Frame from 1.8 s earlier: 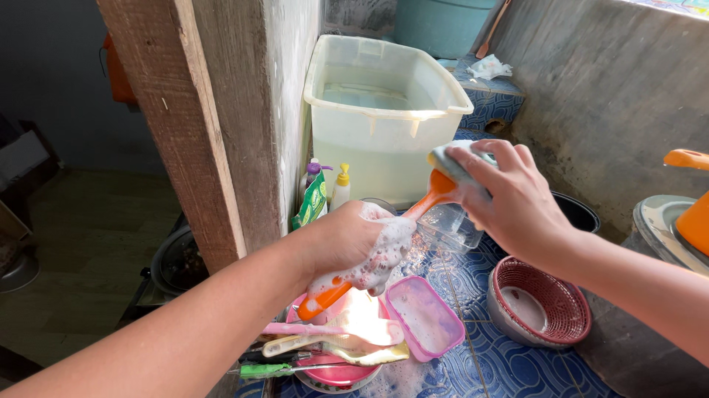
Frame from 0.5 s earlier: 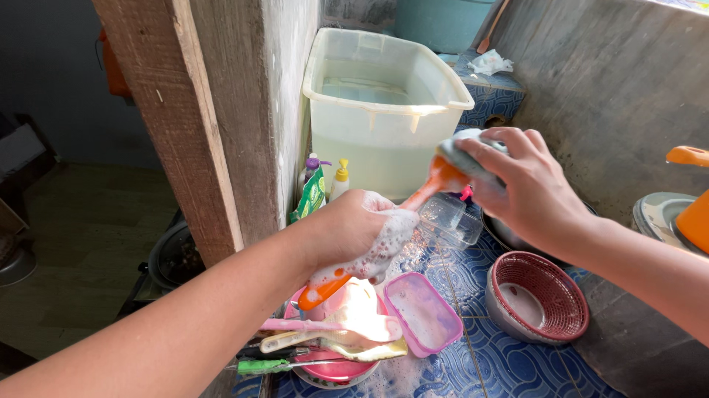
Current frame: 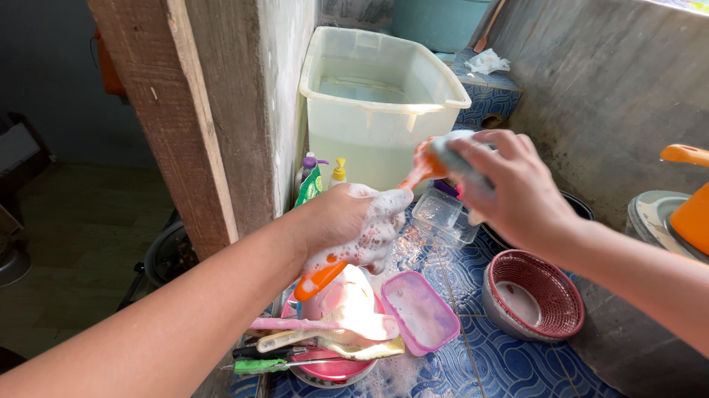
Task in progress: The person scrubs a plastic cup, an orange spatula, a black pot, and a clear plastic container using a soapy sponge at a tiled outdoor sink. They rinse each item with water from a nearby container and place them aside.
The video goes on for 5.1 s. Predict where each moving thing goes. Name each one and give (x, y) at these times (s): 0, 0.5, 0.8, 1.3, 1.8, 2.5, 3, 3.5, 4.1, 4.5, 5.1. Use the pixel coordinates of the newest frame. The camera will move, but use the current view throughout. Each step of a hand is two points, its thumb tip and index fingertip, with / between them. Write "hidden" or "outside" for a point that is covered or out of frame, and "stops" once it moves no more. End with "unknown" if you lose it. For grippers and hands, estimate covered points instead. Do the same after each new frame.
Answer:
orange spatula: (403, 189) (412, 203) (384, 219) (362, 279) (345, 314) (342, 319) stops
green and yellow sponge: (454, 153) (476, 154) (428, 184) (452, 226) (438, 271) (421, 320) stops
clear plastic cup: (375, 201) (375, 201) (375, 201) (375, 201) (375, 201) (375, 201) (353, 187) (351, 186) (366, 191) (378, 175) (392, 164)
left hand: (409, 193)/(393, 223) (419, 194)/(411, 232) (396, 240)/(385, 249) (317, 291)/(319, 271) (303, 322)/(304, 316) (332, 243)/(329, 245) (338, 228)/(338, 231) (347, 229)/(348, 231) (357, 233)/(351, 241) (385, 212)/(377, 204) (395, 178)/(383, 193)
right hand: (465, 185)/(452, 141) (480, 173)/(464, 130) (448, 221)/(420, 187) (472, 250)/(443, 220) (449, 284)/(435, 255) (416, 240)/(415, 240) (367, 233)/(369, 229) (357, 213)/(361, 218) (368, 209)/(373, 217) (401, 189)/(401, 198) (398, 169)/(399, 179)

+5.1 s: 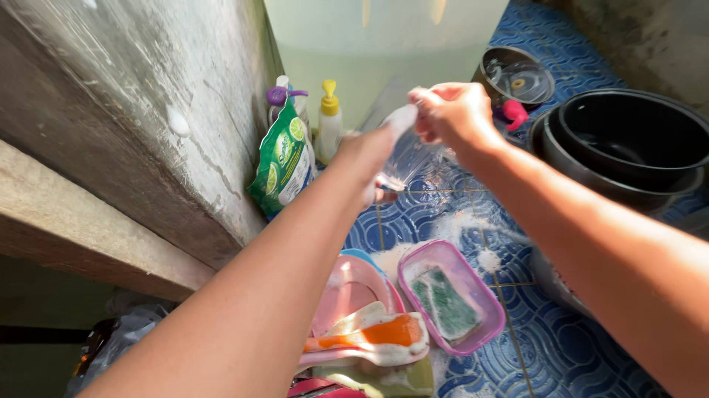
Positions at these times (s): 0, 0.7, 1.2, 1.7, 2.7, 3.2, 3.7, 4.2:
clear plastic cup: (401, 138) (421, 102) (588, 128) outside outside (691, 109) (435, 140) (399, 158)
left hand: (412, 116)/(395, 136) (393, 101)/(403, 105) (522, 91)/(556, 81) (633, 150)/(612, 168) (677, 130)/(639, 143) (587, 89)/(580, 99) (408, 135)/(412, 140) (369, 162)/(367, 172)
right hand: (418, 96)/(419, 111) (702, 28)/(663, 30) outside outside outside outside (586, 180)/(584, 178) (638, 175)/(627, 185)

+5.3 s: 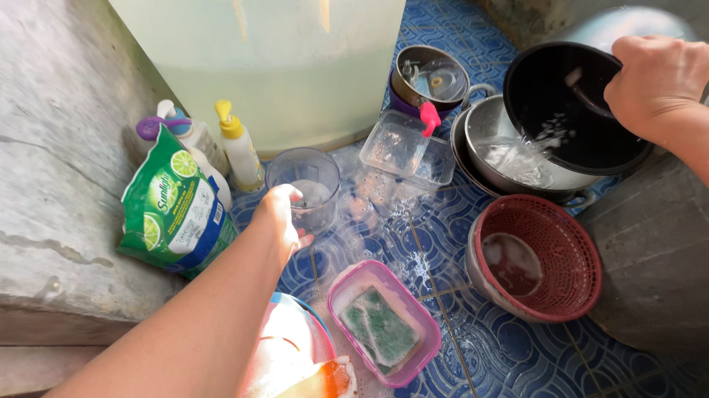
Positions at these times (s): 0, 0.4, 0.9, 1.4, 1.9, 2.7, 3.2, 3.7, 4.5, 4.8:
green and yellow sponge: (379, 328) (379, 328) (379, 328) (379, 328) (360, 325) (323, 85) (328, 148) (305, 131) (315, 176) (264, 239)
clear plastic cup: (304, 190) (274, 266) (274, 266) (274, 266) (274, 266) (274, 266) (274, 266) (274, 266) hidden hidden
black pot: (582, 102) (680, 22) (445, 95) (206, 141) (196, 117) (217, 90) hidden hidden hidden hidden
left hand: (299, 194)/(291, 197) (317, 181)/(312, 180) (324, 162)/(332, 168) (128, 229)/(78, 171) (149, 224)/(168, 206) (171, 207)/(93, 172) (136, 211)/(128, 150) outside/(3, 116) (55, 344)/(24, 217) (122, 350)/(187, 245)
right hand: (638, 74)/(635, 81) (681, 22)/(668, 36) outside (395, 169)/(394, 173) (374, 349)/(357, 311) (376, 142)/(329, 104) (361, 189)/(319, 147) (343, 199)/(283, 151) (365, 202)/(299, 170) (338, 264)/(258, 226)

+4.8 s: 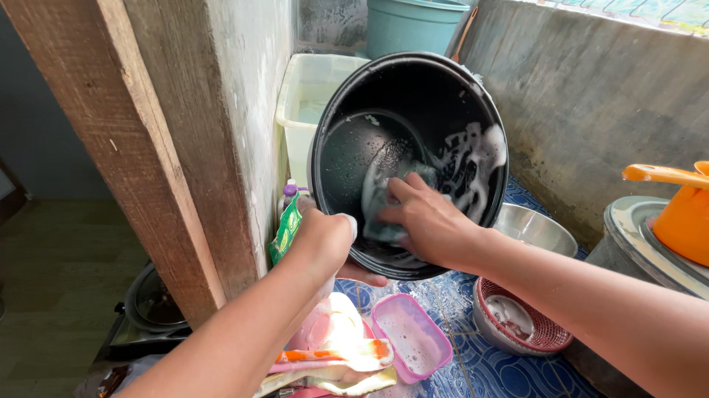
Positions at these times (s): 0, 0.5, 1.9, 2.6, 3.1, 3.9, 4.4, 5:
green and yellow sponge: (390, 210) (405, 198) (402, 199) (437, 170) (426, 175) (393, 172) (415, 145) (431, 166)
black pot: (408, 166) (407, 165) (420, 163) (429, 177) (420, 167) (466, 191) (463, 180) (442, 177)
left hand: (352, 229)/(358, 213) (357, 225)/(370, 226) (360, 223)/(324, 198) (363, 239)/(329, 209) (367, 224)/(376, 210) (388, 243)/(338, 196) (388, 234)/(328, 192) (376, 223)/(325, 183)
right hand: (406, 234)/(379, 213) (407, 219)/(396, 198) (422, 230)/(394, 223) (450, 186)/(433, 173) (441, 198)/(416, 185) (401, 203)/(376, 184) (433, 167)/(411, 143) (435, 184)/(433, 158)

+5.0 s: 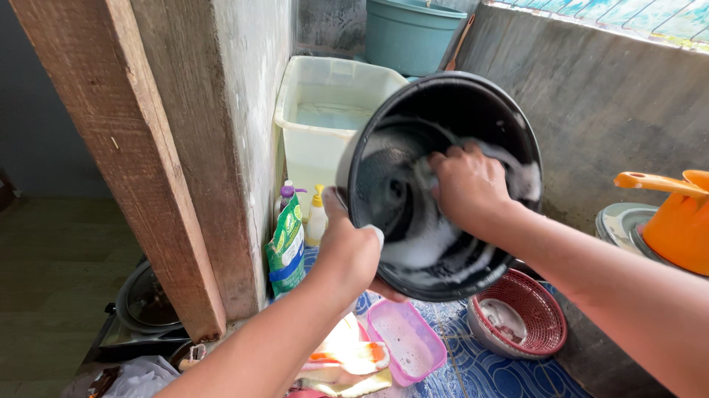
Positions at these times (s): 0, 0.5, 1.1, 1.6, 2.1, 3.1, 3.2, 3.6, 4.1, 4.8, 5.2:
green and yellow sponge: (430, 175) (418, 191) (438, 168) (418, 204) (409, 208) (381, 237) (390, 244) (373, 253) (410, 207) (389, 226) (427, 201)
black pot: (441, 186) (426, 158) (451, 179) (444, 185) (436, 188) (434, 173) (427, 172) (416, 169) (414, 134) (427, 135) (428, 150)
left hand: (376, 230)/(326, 189) (361, 214)/(306, 178) (380, 229)/(329, 187) (375, 231)/(322, 184) (372, 236)/(317, 199) (353, 220)/(320, 173) (347, 215)/(321, 171) (345, 203)/(321, 160) (352, 124)/(331, 106) (355, 194)/(313, 170) (347, 177)/(328, 155)
right hand: (433, 192)/(431, 166) (426, 205)/(419, 180) (440, 181)/(439, 151) (433, 222)/(414, 204) (423, 227)/(406, 203) (374, 241)/(361, 214) (403, 247)/(384, 222) (369, 278)/(353, 233) (433, 244)/(405, 228) (398, 259)/(368, 221) (456, 238)/(415, 225)

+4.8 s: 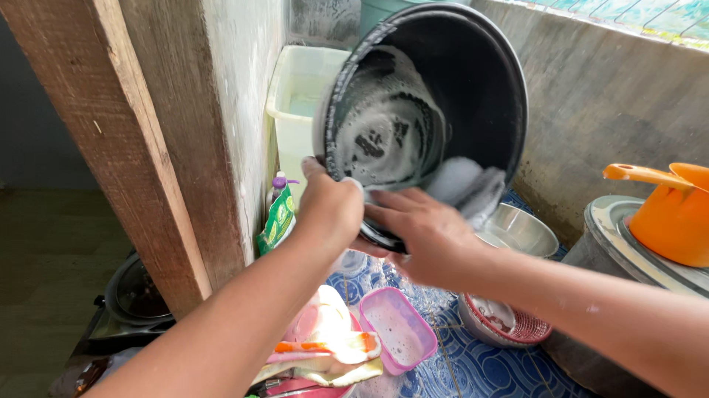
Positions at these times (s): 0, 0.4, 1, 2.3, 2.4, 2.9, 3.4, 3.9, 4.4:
green and yellow sponge: (383, 219) (421, 195) (413, 200) (414, 188) (380, 221) (391, 188) (382, 227) (385, 231) (386, 257)
black pot: (421, 127) (422, 142) (413, 143) (416, 137) (421, 137) (398, 108) (421, 146) (425, 154) (427, 172)
left hand: (349, 186)/(307, 163) (340, 168)/(321, 147) (335, 189)/(321, 168) (335, 164)/(312, 126) (342, 184)/(318, 153) (311, 135)/(276, 126) (340, 197)/(293, 162) (339, 199)/(295, 160) (348, 194)/(297, 161)
right hand: (392, 252)/(362, 213) (450, 231)/(409, 218) (442, 237)/(402, 223) (444, 238)/(401, 211) (403, 268)/(367, 224) (427, 223)/(395, 207) (387, 240)/(389, 226) (390, 250)/(387, 223) (389, 257)/(375, 230)

